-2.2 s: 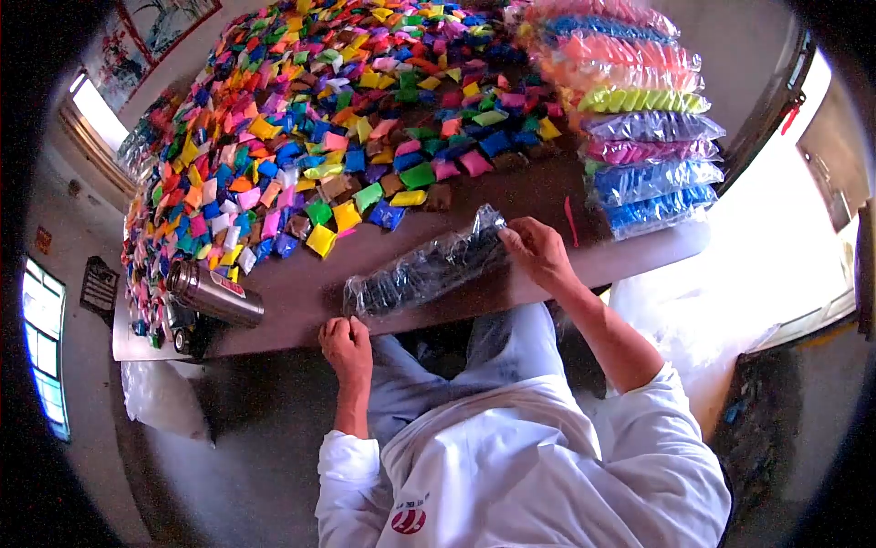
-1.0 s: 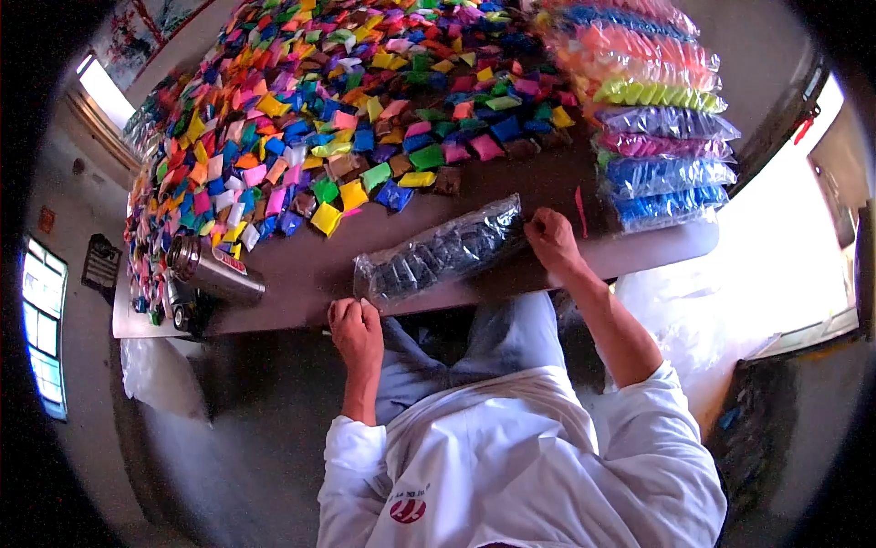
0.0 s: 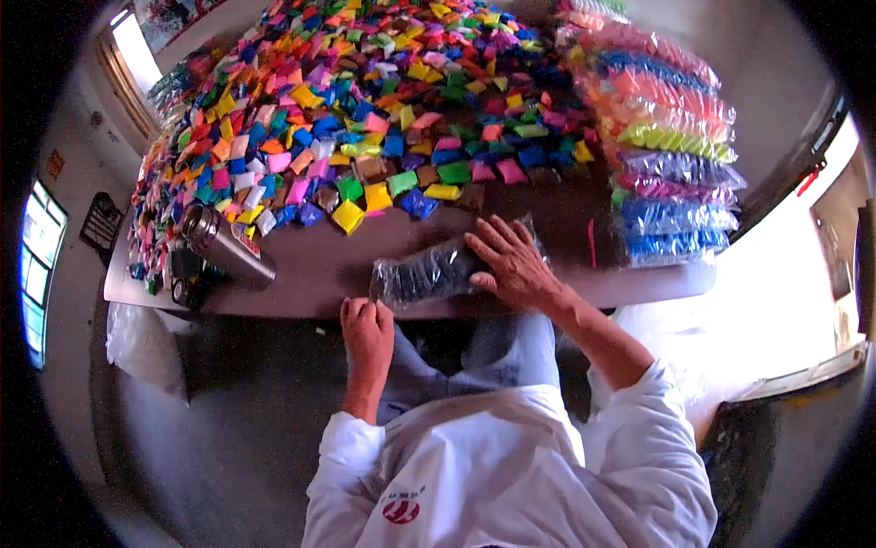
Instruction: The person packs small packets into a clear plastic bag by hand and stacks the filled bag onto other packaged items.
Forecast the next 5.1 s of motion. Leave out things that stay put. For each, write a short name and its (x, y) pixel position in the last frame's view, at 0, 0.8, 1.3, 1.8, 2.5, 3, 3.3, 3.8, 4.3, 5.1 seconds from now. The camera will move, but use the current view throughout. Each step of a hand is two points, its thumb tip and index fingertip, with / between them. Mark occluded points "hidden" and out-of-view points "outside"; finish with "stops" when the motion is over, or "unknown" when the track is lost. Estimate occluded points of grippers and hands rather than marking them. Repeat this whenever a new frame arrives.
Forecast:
clear plastic bag of black packets: (456, 266) (471, 247) (493, 242) (497, 243) (489, 240) (519, 196) (635, 18) (684, 15) (652, 3) outside
left hand: (381, 304)/(377, 310) (374, 303)/(371, 306) (377, 275)/(371, 290) (411, 237)/(404, 251) (415, 236)/(412, 254) (408, 228)/(405, 249) (416, 229)/(411, 245) (431, 243)/(421, 249) (425, 256)/(417, 259) (444, 217)/(435, 223)
right hand: (473, 279)/(472, 235) (480, 250)/(464, 228) (488, 217)/(488, 210) (492, 233)/(494, 210) (479, 249)/(481, 203) (521, 220)/(512, 157) (637, 54)/(654, 15) (680, 35)/(688, 7) (653, 19)/outside (634, 5)/outside

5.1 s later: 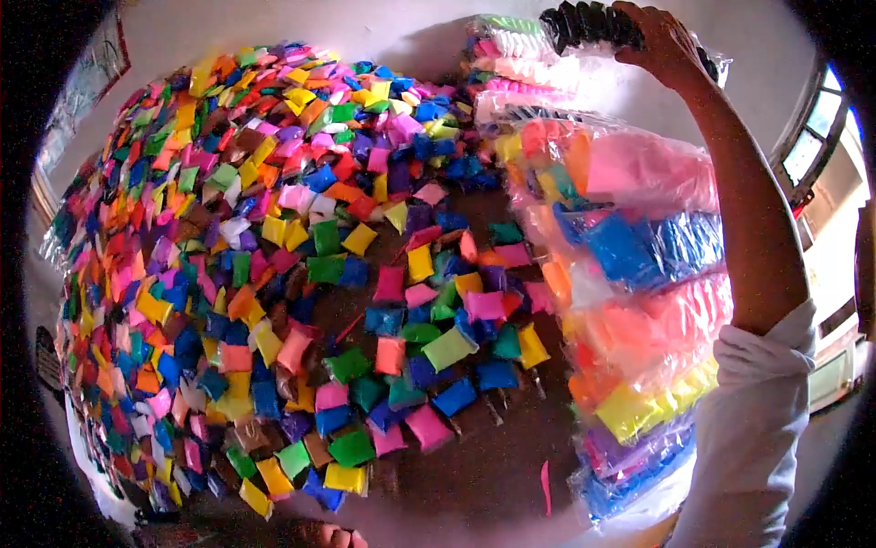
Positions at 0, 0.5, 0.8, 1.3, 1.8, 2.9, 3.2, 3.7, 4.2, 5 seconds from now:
clear plastic bag of black packets: (632, 36) (620, 68) (613, 87) (601, 115) (601, 115) hidden hidden hidden hidden hidden

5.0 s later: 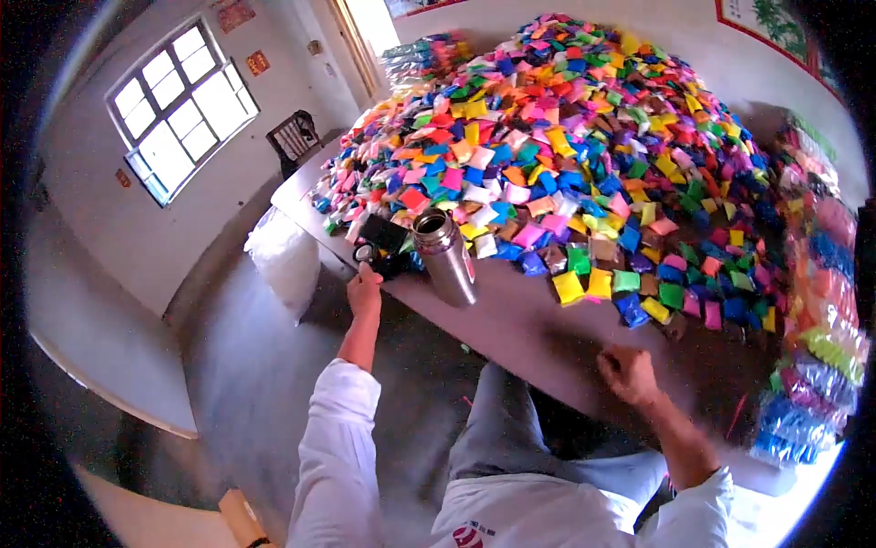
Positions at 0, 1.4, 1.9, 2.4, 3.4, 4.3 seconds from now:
left hand: (364, 263)/(380, 279) (499, 387)/(495, 387) (494, 384)/(492, 385) (502, 381)/(500, 381) stops
right hand: (603, 360)/(606, 357) (395, 233)/(398, 223) (387, 242)/(394, 220) (385, 234)/(391, 220) (387, 228)/(389, 204) (385, 229)/(396, 217)

